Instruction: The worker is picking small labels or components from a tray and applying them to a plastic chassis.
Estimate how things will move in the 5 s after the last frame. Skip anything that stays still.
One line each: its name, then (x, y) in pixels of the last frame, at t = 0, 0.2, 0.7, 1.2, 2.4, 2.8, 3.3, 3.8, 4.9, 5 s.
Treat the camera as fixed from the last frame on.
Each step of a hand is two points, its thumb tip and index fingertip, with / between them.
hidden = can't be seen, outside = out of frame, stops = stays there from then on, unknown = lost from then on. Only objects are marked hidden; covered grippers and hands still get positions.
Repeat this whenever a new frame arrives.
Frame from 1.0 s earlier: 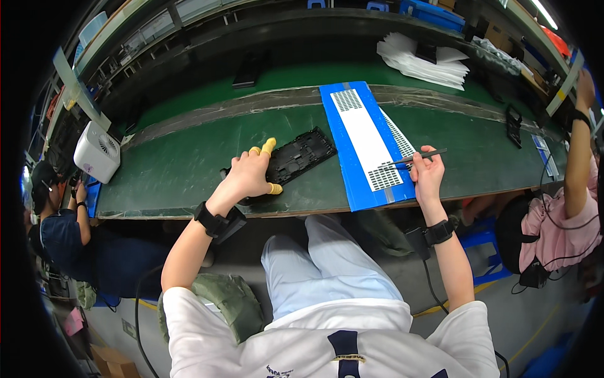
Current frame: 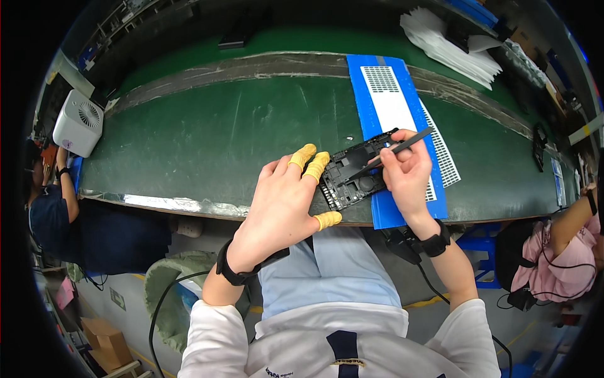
black plastic chassis: (347, 176) (345, 177) (345, 177) (345, 177) (348, 174) (354, 172) (340, 177) (288, 155) (249, 142) (248, 142)
black tweezers: (391, 153) (389, 153) (391, 154) (390, 155) (405, 148) (458, 148) (454, 152) (450, 151) (447, 157) (447, 157)
left hand: (330, 214)/(324, 156) (329, 215)/(324, 157) (328, 217)/(325, 158) (327, 217)/(325, 158) (327, 210)/(336, 176) (324, 213)/(334, 179) (305, 229)/(251, 165) (293, 214)/(167, 192) (224, 196)/(203, 133) (221, 197)/(197, 136)
right hand: (383, 152)/(392, 137) (382, 153)/(391, 137) (383, 154)/(392, 139) (383, 154)/(393, 138) (411, 140)/(416, 131) (464, 142)/(466, 137) (456, 146)/(460, 139) (456, 146)/(457, 140) (452, 148)/(455, 142) (451, 149)/(454, 143)

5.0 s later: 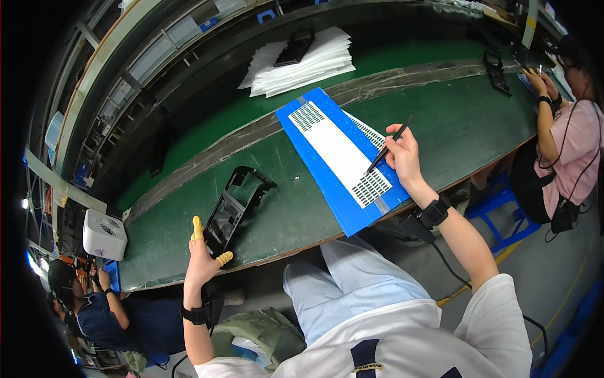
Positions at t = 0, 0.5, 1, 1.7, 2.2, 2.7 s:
black plastic chassis: (235, 210) (226, 201) (262, 75) (286, 53) (266, 60) (251, 73)
black tweezers: (389, 146) (390, 139) (394, 88) (385, 93) stops
left hand: (231, 256)/(197, 218) (227, 242)/(193, 213) (261, 106)/(237, 97) (302, 59)/(282, 53) (281, 68)/(259, 66) (238, 93)/(236, 89)
right hand: (388, 137)/(389, 131) (389, 133)/(391, 127) (389, 83)/(391, 81) stops

